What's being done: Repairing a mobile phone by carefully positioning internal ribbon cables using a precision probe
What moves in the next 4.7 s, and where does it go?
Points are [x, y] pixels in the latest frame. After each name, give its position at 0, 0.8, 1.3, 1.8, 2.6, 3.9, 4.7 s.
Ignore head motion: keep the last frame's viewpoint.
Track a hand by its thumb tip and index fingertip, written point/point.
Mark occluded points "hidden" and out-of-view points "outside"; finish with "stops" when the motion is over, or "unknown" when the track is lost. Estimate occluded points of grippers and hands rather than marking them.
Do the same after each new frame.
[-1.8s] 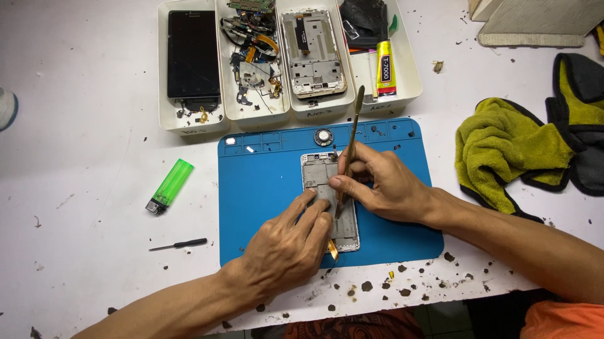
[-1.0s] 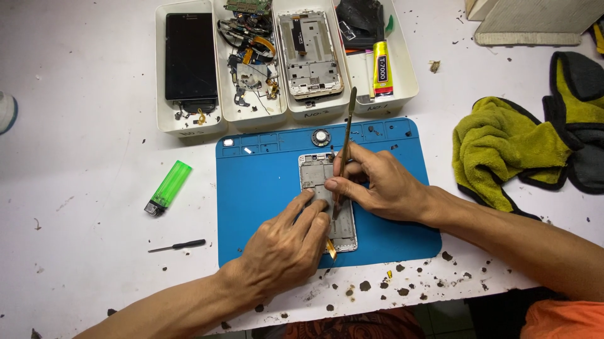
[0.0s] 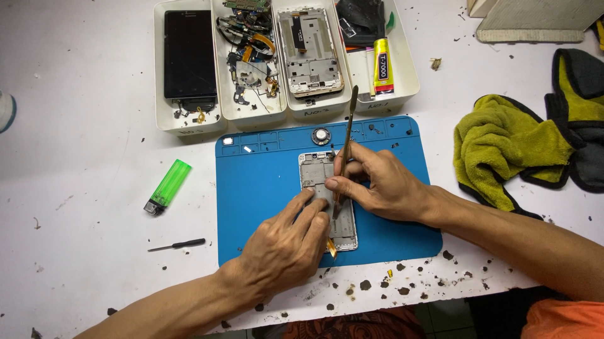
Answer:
metal spudger probe: [345, 153] [349, 148] [349, 147] [349, 149] [346, 162] [354, 176] [351, 156]
right hand: [328, 185]/[335, 176] [331, 176]/[338, 169] [331, 176]/[336, 169] [332, 178]/[337, 170] [340, 221]/[348, 195] [335, 226]/[359, 204] [335, 173]/[332, 169]

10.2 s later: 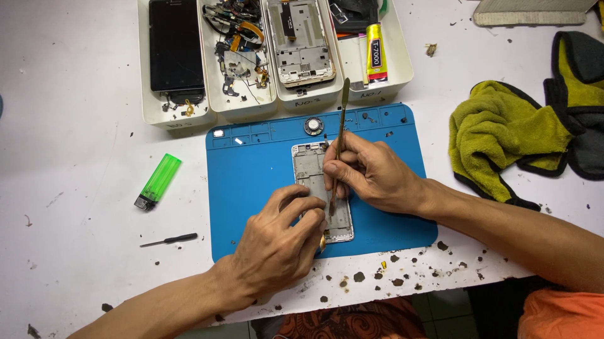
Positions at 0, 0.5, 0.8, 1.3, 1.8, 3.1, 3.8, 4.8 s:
right hand: [325, 167]/[328, 168] [328, 165]/[328, 161] [326, 173]/[329, 167] [326, 172]/[329, 169] [324, 175]/[328, 173] stops

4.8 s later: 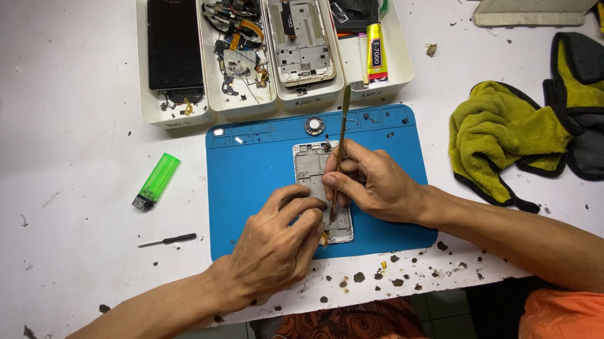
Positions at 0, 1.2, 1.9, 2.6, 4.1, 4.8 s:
metal spudger probe: [340, 153] [349, 138] [347, 137] stops
left hand: [321, 224]/[320, 219] [308, 217]/[306, 216] [289, 194]/[283, 187] [276, 178]/[275, 187] [263, 173]/[260, 175] [235, 152]/[243, 137]
right hand: [325, 179]/[329, 175] [335, 153]/[337, 156] [337, 148]/[329, 149] [334, 150]/[327, 151] [337, 148]/[331, 149] [337, 146]/[331, 147]

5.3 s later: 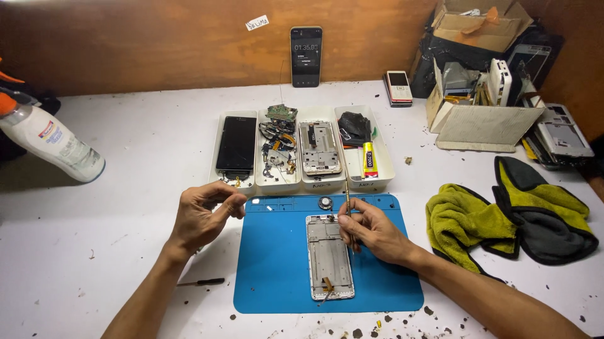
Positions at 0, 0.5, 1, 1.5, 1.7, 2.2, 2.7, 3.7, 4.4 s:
metal spudger probe: [349, 210] [353, 209] [351, 210] [351, 213] [353, 211] [351, 212] [348, 199] [333, 196] [333, 196]
left hand: [246, 195]/[245, 206] [233, 182]/[244, 176] [245, 199]/[240, 214] [235, 203]/[242, 200] [228, 204]/[247, 193] [233, 219]/[238, 213] [272, 237]/[272, 230] [313, 262]/[307, 235] [313, 262]/[307, 235]
right hand: [341, 217]/[338, 219] [347, 216]/[342, 216] [344, 218]/[340, 218] [344, 218]/[340, 219] [346, 216]/[340, 216] [344, 213]/[339, 213] [332, 216]/[333, 205] [320, 213]/[316, 199] [317, 213]/[316, 204]

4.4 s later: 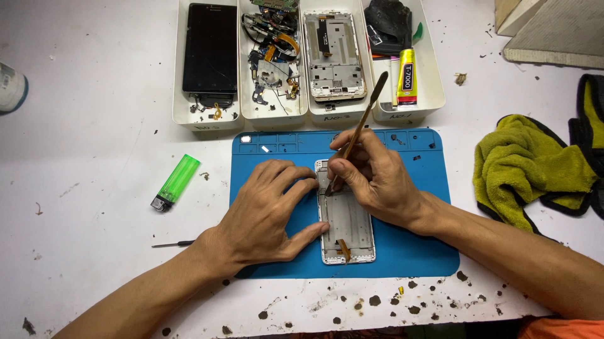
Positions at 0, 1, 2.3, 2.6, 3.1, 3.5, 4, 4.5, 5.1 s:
metal spudger probe: [357, 134] [355, 133] [372, 122] [370, 124] [359, 134] [354, 129] [348, 128] [365, 125] [375, 125]
left hand: [325, 222]/[318, 187] [324, 222]/[317, 188] [316, 209]/[319, 207] [318, 209]/[321, 199] [331, 221]/[322, 191] [331, 220]/[319, 195] [331, 221]/[319, 195] [317, 203]/[321, 198] [320, 210]/[325, 202]
right hand: [333, 158]/[331, 144] [333, 157]/[333, 147] [350, 140]/[345, 129] [351, 140]/[346, 129] [336, 163]/[337, 152] [332, 157]/[337, 151] [329, 156]/[333, 150] [341, 148]/[343, 146] [350, 143]/[349, 134]

